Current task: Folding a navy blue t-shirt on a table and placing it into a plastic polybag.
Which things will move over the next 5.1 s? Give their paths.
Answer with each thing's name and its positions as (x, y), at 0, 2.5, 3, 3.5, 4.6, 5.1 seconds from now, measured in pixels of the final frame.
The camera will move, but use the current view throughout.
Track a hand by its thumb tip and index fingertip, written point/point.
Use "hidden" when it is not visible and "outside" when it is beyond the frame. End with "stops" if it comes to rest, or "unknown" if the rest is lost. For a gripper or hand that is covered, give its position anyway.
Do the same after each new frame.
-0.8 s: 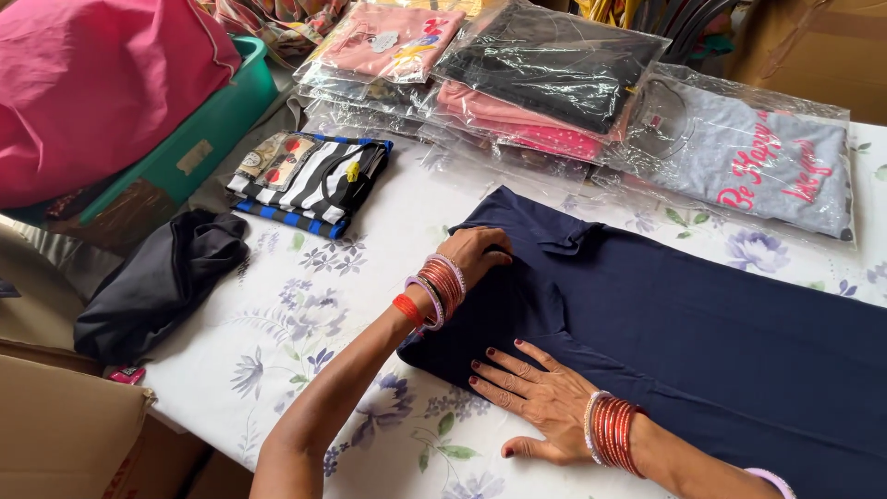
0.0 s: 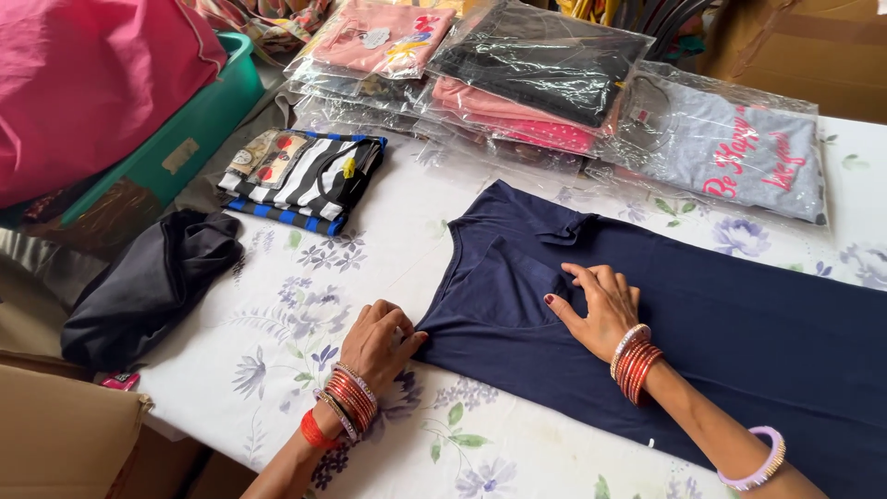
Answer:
navy blue t-shirt: (679, 340) (619, 322) (629, 331) (645, 338) (676, 350) (667, 358)
left hand: (425, 338)/(408, 334) (430, 337)/(427, 327) (431, 306)/(431, 308) (427, 338)/(431, 316) (418, 340)/(421, 328) (418, 342)/(427, 326)

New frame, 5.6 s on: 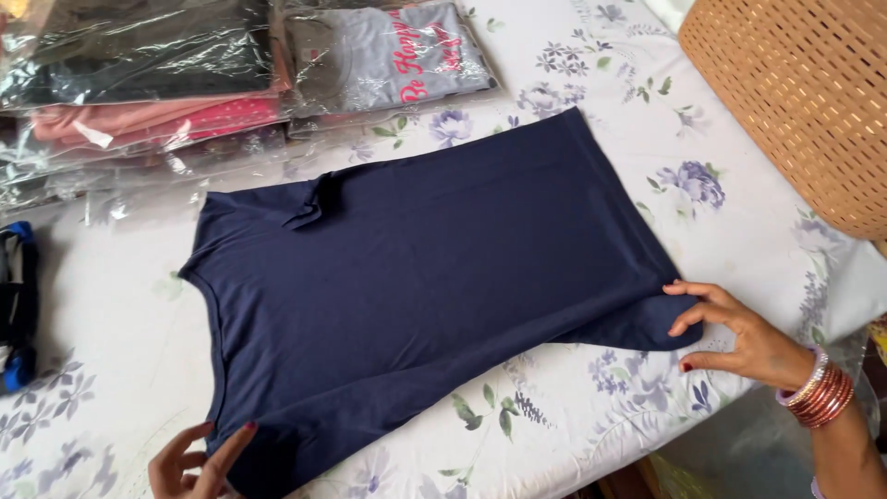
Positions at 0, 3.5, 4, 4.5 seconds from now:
navy blue t-shirt: (430, 277) (413, 270) (425, 267) (430, 262)
left hand: (255, 474)/(237, 430) (248, 456)/(232, 455) (239, 458)/(231, 471) (303, 422)/(288, 379)

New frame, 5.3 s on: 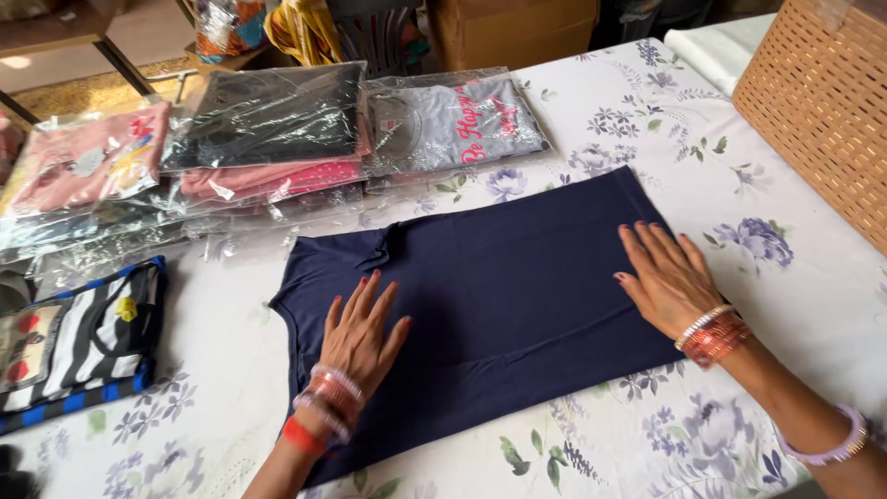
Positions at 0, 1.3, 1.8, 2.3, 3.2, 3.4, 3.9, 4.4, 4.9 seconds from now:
navy blue t-shirt: (485, 312) (515, 342) (518, 353) (510, 348) (517, 347) (516, 349) (500, 353) (516, 332) (512, 350)
left hand: (403, 323)/(389, 280) (364, 317)/(359, 303) (380, 373)/(356, 359) (356, 306)/(346, 276) (306, 309)/(283, 300) (301, 305)/(292, 292) (296, 302)/(285, 284) (382, 316)/(382, 276) (318, 302)/(309, 271)
right hand: (624, 277)/(630, 229) (652, 248)/(646, 237) (690, 278)/(666, 264) (539, 312)/(523, 264) (620, 239)/(625, 206) (622, 236)/(627, 209) (626, 237)/(630, 212) (537, 305)/(531, 258) (656, 229)/(672, 201)

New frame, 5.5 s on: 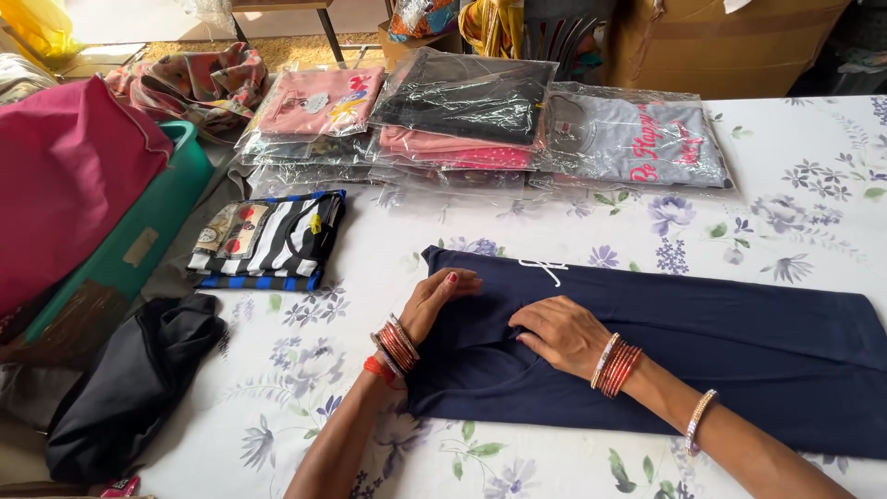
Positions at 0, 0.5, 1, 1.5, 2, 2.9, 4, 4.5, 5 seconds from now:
navy blue t-shirt: (644, 353) (638, 346) (639, 352) (638, 353) (646, 353) (637, 355) (619, 354) (624, 350) (535, 347)
left hand: (456, 276)/(475, 276) (479, 312)/(482, 281) (473, 281)/(465, 277) (482, 280)/(472, 269) (481, 298)/(489, 283) (497, 340)/(494, 293) (594, 298)/(599, 278) (585, 301)/(586, 278) (415, 306)/(440, 280)
right hand: (521, 340)/(512, 318) (514, 314)/(520, 301) (491, 343)/(500, 321) (501, 324)/(501, 311) (473, 379)/(466, 338) (600, 356)/(592, 315) (846, 339)/outside (830, 268)/(871, 190) (512, 292)/(505, 247)

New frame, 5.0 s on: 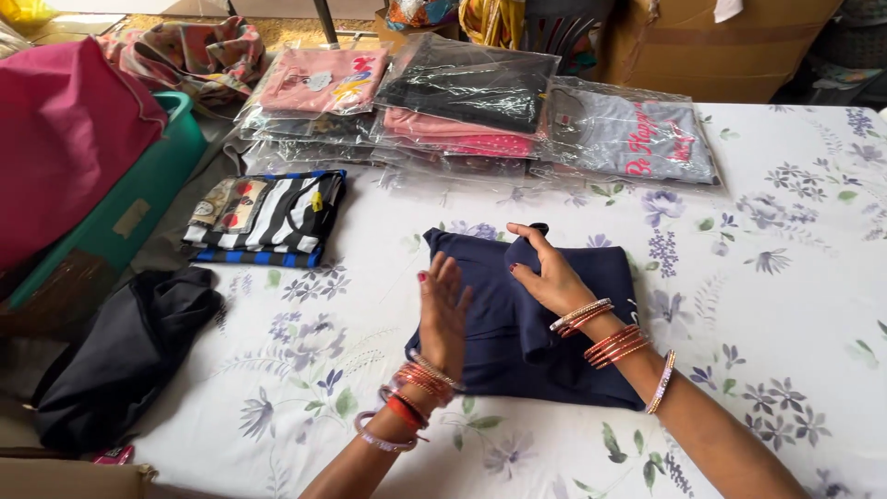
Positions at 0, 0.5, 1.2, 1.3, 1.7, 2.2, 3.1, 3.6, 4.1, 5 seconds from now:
navy blue t-shirt: (534, 322) (530, 317) (514, 320) (511, 322) (527, 324) (548, 351) (545, 348) stops
left hand: (422, 278)/(443, 257) (350, 284)/(375, 260) (439, 331)/(438, 314) (452, 374)/(452, 348) (431, 393)/(438, 374) (466, 334)/(458, 331) (455, 284)/(441, 270) (457, 299)/(440, 302) (533, 319)/(528, 283) (547, 428)/(542, 365)
right hand: (514, 269)/(509, 226) (469, 280)/(461, 240) (563, 367)/(564, 340) (594, 418)/(593, 381) (645, 409)/(637, 389) (648, 410)/(647, 385) (531, 381)/(526, 317) (466, 434)/(446, 378) (530, 385)/(529, 346) (564, 329)/(566, 278)

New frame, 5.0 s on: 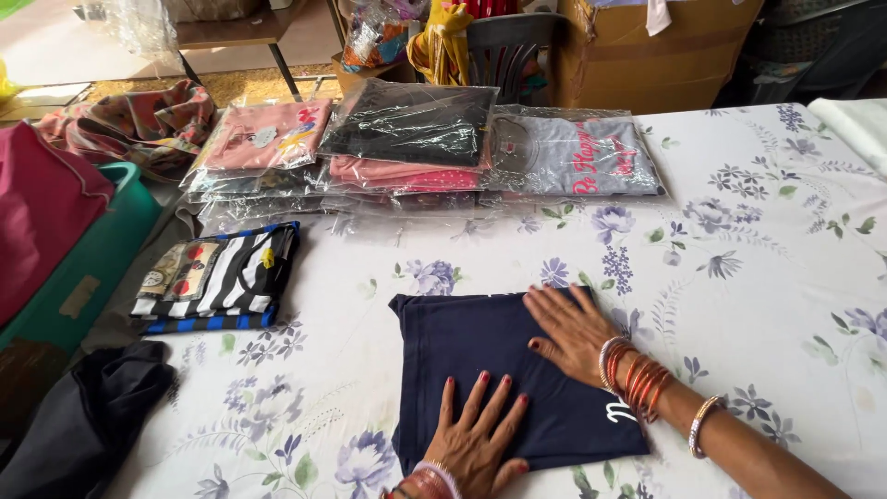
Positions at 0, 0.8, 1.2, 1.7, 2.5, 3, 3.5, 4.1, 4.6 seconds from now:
navy blue t-shirt: (510, 377) (506, 382) (506, 385) (509, 381) (458, 329) (405, 334) (386, 372) (369, 372) (433, 363)
left hand: (525, 456)/(512, 390) (454, 347)/(445, 305) (431, 345)/(413, 300) (487, 371)/(474, 323) (441, 350)/(470, 317) (382, 411)/(398, 383) (366, 431)/(379, 407) (371, 472)/(382, 426) (464, 435)/(476, 438)
right hand: (531, 348)/(528, 295) (567, 381)/(568, 325) (587, 375)/(611, 341) (596, 374)/(567, 338) (427, 319)/(426, 301) (364, 245)/(369, 226) (366, 271)/(385, 269) (407, 286)/(405, 257) (474, 258)/(470, 244)

